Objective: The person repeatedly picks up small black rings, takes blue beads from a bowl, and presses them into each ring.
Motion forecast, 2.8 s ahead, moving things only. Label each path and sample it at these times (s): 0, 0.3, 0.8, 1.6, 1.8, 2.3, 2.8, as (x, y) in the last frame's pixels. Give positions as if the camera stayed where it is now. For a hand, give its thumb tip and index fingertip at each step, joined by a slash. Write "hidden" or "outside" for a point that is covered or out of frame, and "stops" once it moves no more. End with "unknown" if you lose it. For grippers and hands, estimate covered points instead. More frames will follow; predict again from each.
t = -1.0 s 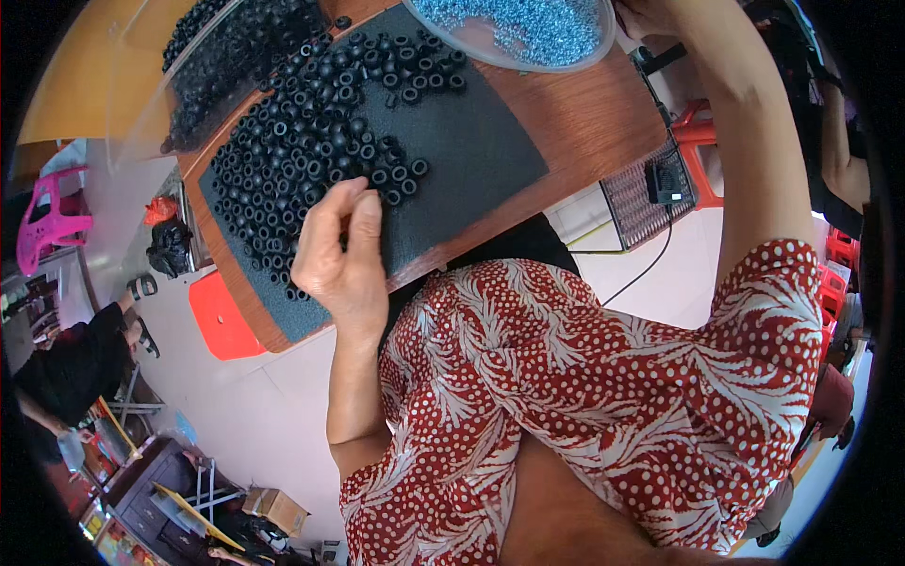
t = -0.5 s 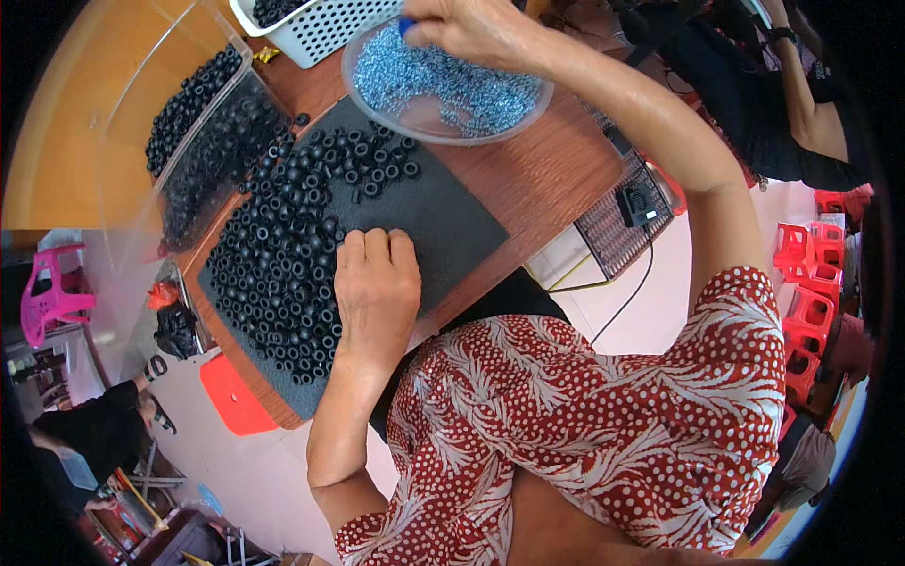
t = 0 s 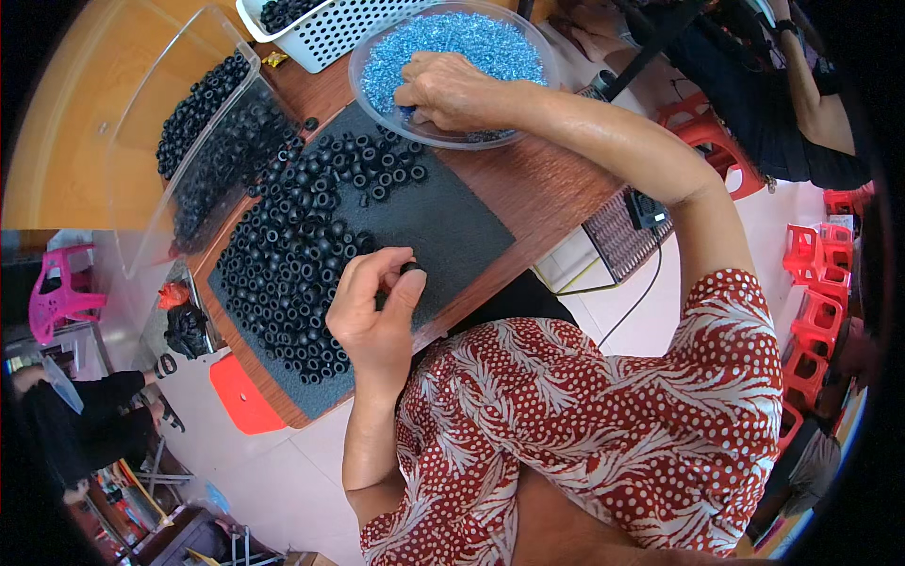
small black ring: (410, 269) (403, 275) (392, 263) (379, 255) (375, 258) (384, 265) (366, 254)
left hand: (416, 278)/(400, 257) (404, 276)/(387, 255) (382, 265)/(377, 243) (369, 260)/(369, 237) (365, 261)/(368, 238) (369, 255)/(369, 247) (345, 247)/(361, 231)
right hand: (421, 113)/(417, 101) (424, 123)/(418, 111) (419, 116)/(416, 103) (399, 254)/(390, 225) (395, 256)/(393, 234) (396, 258)/(385, 244) (398, 242)/(399, 221)

